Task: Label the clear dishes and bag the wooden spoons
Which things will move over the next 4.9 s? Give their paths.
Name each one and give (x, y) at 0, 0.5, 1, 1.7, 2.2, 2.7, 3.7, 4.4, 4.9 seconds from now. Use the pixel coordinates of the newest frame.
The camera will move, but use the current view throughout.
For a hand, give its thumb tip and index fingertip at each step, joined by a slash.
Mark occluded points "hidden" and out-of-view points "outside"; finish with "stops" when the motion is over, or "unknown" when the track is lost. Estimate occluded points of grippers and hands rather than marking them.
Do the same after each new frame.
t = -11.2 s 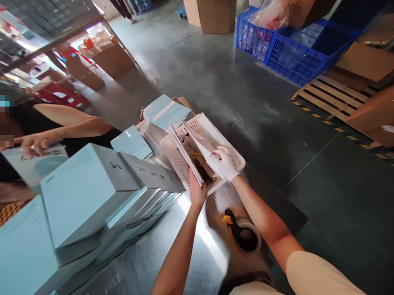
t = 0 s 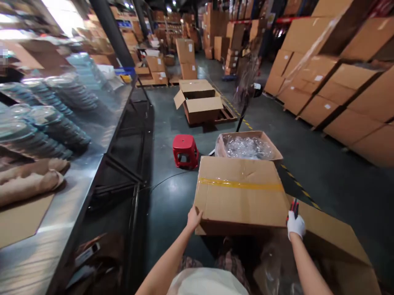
cardboard box with yellow tape: (241, 193) (242, 189) (234, 190) (223, 183) (223, 184) (228, 191) (228, 197) (231, 198) (230, 200)
red and black utility knife: (295, 208) (295, 205) (249, 188) (195, 168) (200, 153) (203, 171) (297, 222) (282, 248) (282, 228)
left hand: (201, 210)/(198, 202) (198, 204)/(193, 199) (193, 190)/(186, 189) (185, 201)/(187, 195) (177, 209)/(179, 203) (193, 181)/(193, 179) (233, 200)/(236, 197) (237, 209)/(231, 208) unknown

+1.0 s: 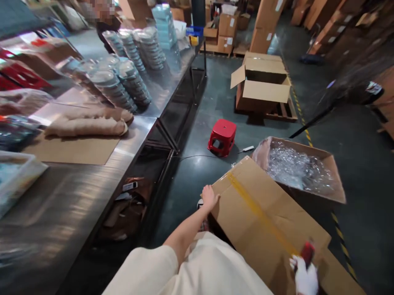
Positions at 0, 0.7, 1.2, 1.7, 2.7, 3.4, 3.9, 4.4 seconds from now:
cardboard box with yellow tape: (265, 223) (256, 211) (254, 211) (258, 221) (251, 222) (256, 230) (254, 230) (252, 230)
red and black utility knife: (283, 229) (230, 173) (241, 160) (237, 181) outside outside outside outside
left hand: (219, 195)/(213, 189) (208, 203)/(212, 197) (198, 205)/(202, 200) (222, 185)/(223, 182) (256, 230)/(261, 227) (258, 246)/(252, 241) unknown

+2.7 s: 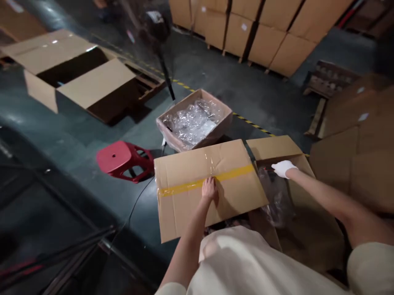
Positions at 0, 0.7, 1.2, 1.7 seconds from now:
red and black utility knife: (270, 169) (266, 191) (261, 176) (276, 156)
left hand: (216, 186)/(216, 180) (223, 196)/(219, 198) unknown
right hand: (271, 164)/(273, 164) (271, 198)/(267, 196) (265, 181)/(263, 176) (274, 161)/(272, 162)

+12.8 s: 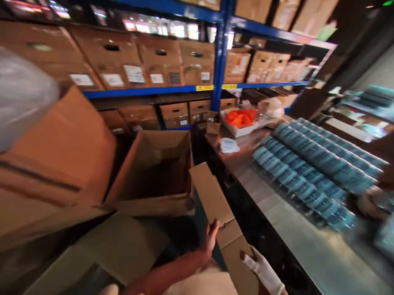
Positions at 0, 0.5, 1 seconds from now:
long brown cardboard piece: (220, 223) (186, 181) (198, 170)
right hand: (246, 251)/(239, 242) (203, 184)/(202, 180) (250, 221)/(248, 220)

